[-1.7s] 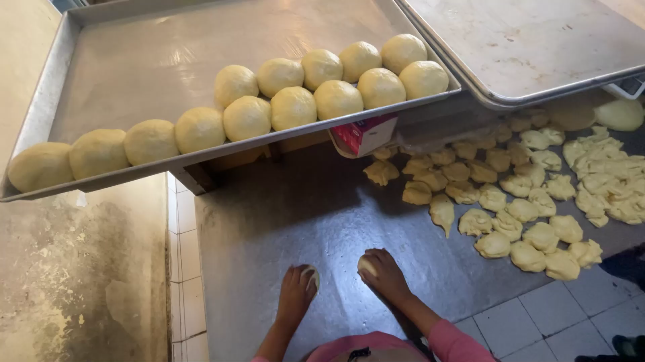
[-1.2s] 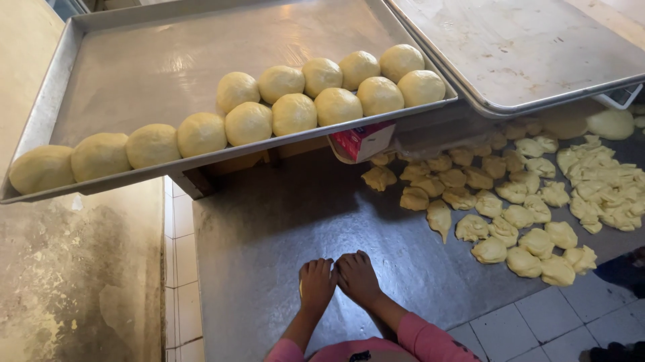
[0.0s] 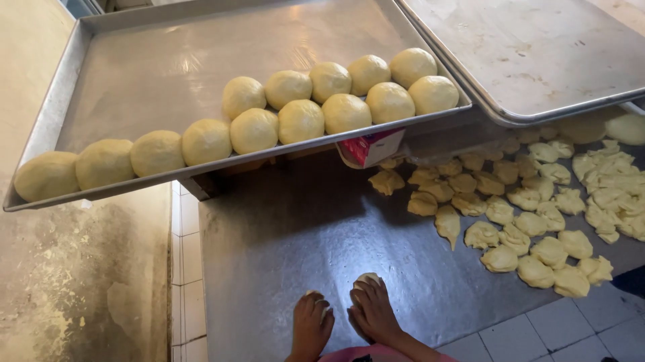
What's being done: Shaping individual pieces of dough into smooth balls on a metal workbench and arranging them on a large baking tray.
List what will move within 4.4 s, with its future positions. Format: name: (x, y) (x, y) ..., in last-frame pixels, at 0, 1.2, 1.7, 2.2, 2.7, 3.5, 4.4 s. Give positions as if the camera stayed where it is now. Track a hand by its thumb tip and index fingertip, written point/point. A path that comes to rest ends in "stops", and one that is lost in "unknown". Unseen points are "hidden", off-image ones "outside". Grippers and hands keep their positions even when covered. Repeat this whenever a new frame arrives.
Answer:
smooth dough ball: (312, 301) (295, 286) (309, 278) (312, 292) (299, 284) (302, 293) (314, 296)
smooth dough ball: (369, 285) (376, 272) (363, 268) (366, 291) (377, 275) (374, 280) (375, 283)
left hand: (331, 313)/(329, 307) (304, 290)/(301, 279) (324, 272)/(320, 266) (335, 303)/(332, 293) (308, 288)/(307, 274) (313, 300)/(310, 285) (328, 305)/(325, 295)
right hand: (351, 309)/(352, 294) (371, 283)/(368, 267) (347, 269)/(352, 265) (348, 303)/(349, 295) (366, 280)/(369, 269) (369, 292)/(369, 280) (360, 304)/(362, 291)

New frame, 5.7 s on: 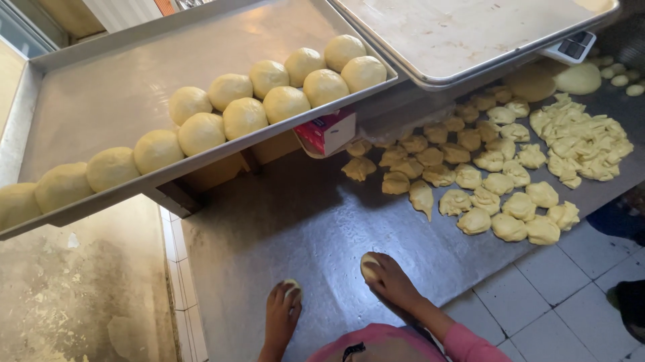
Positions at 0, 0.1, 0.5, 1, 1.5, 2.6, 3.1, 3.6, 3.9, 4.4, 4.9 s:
smooth dough ball: (290, 291) (291, 300) (301, 282) (295, 297) (283, 274) (295, 282) (293, 296) (279, 283) (301, 289) (291, 299) (279, 273)
smooth dough ball: (371, 266) (372, 276) (352, 268) (367, 279) (359, 254) (348, 261) (360, 276) (365, 256) (353, 273) (366, 273) (358, 249)
left hand: (299, 303)/(299, 290) (302, 321)/(305, 311) (323, 280)/(320, 272) (308, 319)/(306, 301) (294, 270)/(290, 265) (317, 270)/(313, 264) (311, 316)/(305, 301) (287, 283)/(277, 269) (322, 289)/(318, 282) (303, 310)/(301, 300) (291, 270)/(281, 262)
right hand: (369, 282)/(366, 266) (375, 297)/(369, 280) (335, 281)/(333, 274) (360, 305)/(356, 286) (346, 261)/(347, 251) (326, 269)/(327, 262) (352, 300)/(352, 286) (361, 265)/(359, 248) (336, 288)/(337, 280) (361, 291)/(357, 276) (346, 255)/(351, 244)

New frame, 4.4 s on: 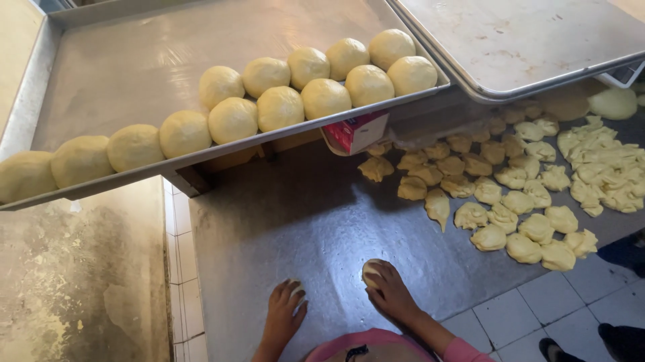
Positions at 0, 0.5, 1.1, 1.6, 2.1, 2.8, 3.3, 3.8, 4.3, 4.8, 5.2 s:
smooth dough ball: (294, 292) (284, 265) (291, 263) (305, 282) (304, 292) (298, 287) (285, 271) (306, 255) (310, 285) (290, 289) (289, 263)
smooth dough ball: (374, 274) (367, 248) (358, 245) (351, 265) (367, 275) (366, 272) (371, 252) (359, 245) (359, 271) (376, 278) (369, 241)
left hand: (306, 304)/(304, 293) (296, 262)/(287, 254) (305, 262)/(293, 251) (328, 277)/(326, 270) (318, 305)/(315, 290) (314, 302)/(309, 287) (294, 275)/(278, 258) (321, 255)/(313, 245) (330, 292)/(326, 280) (305, 306)/(300, 289) (303, 258)/(291, 246)
right hand: (367, 291)/(364, 275) (354, 253)/(359, 242) (343, 251)/(347, 239) (334, 275)/(333, 268) (360, 297)/(355, 280) (356, 295)/(355, 276) (365, 262)/(365, 244) (342, 248)/(351, 241) (341, 284)/(343, 274) (368, 300)/(367, 280) (355, 245)/(361, 233)

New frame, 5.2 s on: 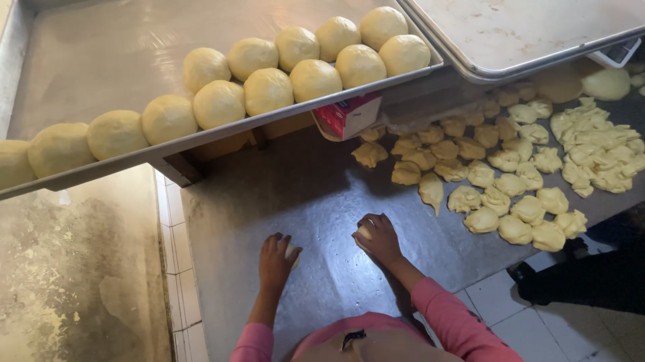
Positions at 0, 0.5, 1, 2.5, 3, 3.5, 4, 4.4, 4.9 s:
smooth dough ball: (287, 254) (306, 259) (310, 279) (304, 276) (257, 246) (119, 75) (113, 92) hidden hidden
smooth dough ball: (367, 232) (354, 244) (360, 267) (360, 259) (355, 255) (148, 58) (154, 79) (169, 92) hidden
left hand: (301, 249)/(289, 238) (323, 262)/(316, 249) (331, 287)/(325, 275) (317, 277)/(312, 268) (266, 239)/(262, 230) (124, 50)/(115, 51) (82, 55)/(61, 37) (139, 85)/(147, 100) (310, 239)/(315, 211)
right hand: (353, 235)/(359, 224) (339, 249)/(342, 237) (340, 284)/(343, 270) (347, 272)/(350, 253) (355, 265)/(348, 252) (143, 73)/(133, 40) (107, 51)/(145, 60) (174, 97)/(157, 57) (423, 207)/(430, 185)

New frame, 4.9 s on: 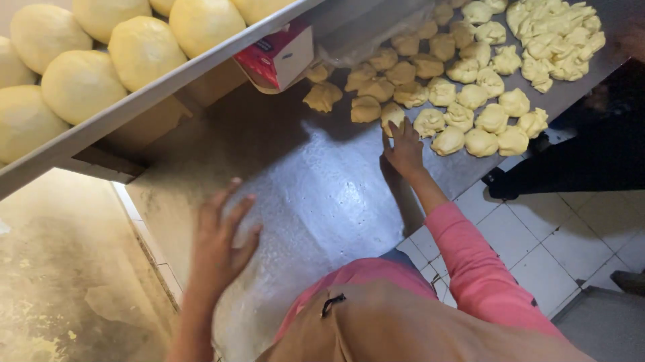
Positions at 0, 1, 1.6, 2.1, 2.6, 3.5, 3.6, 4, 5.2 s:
elongated dough piece: (393, 118) (377, 166) (378, 169) (377, 167) (377, 161) stops
left hand: (258, 226)/(253, 195) (346, 259)/(351, 244) (343, 258)/(349, 243) (343, 257)/(348, 243) (342, 257)/(347, 243) (345, 252)/(350, 237) (345, 253)/(350, 238) (344, 253)/(350, 238) (340, 255)/(346, 241)
right hand: (387, 148)/(390, 123) (379, 191)/(386, 169) (382, 161)/(382, 160) (385, 159)/(385, 156) (401, 151)/(403, 149) (542, 141)/(518, 156) (544, 144)/(515, 161) (521, 152)/(528, 157) (460, 129)/(459, 138)

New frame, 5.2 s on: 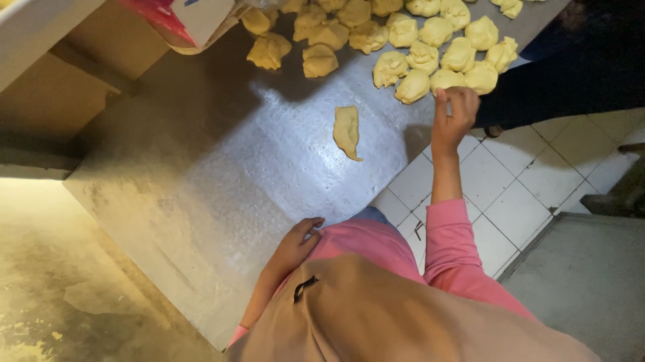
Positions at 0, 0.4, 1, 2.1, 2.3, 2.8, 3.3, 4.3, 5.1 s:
elongated dough piece: (347, 132) (347, 132) (347, 132) (307, 198) (307, 195) (299, 194) (301, 197) (298, 209) (212, 266)
lumpy dough piece: (412, 86) (412, 86) (412, 86) (412, 86) (423, 79) (417, 94) (406, 87) (406, 146) (297, 261)
left hand: (318, 236)/(325, 220) (318, 235)/(323, 220) (313, 232)/(317, 220) (320, 202)/(310, 179) (328, 198)/(311, 173) (325, 183)/(311, 154) (320, 196)/(306, 180) (297, 219)/(299, 205) (199, 245)/(207, 251)
right hand: (437, 87)/(436, 97) (355, 123)/(359, 129) outside (324, 180)/(316, 171) (405, 80)/(429, 58) (408, 90)/(420, 78) (398, 106)/(400, 95) (403, 166)/(408, 153) (301, 279)/(305, 247)

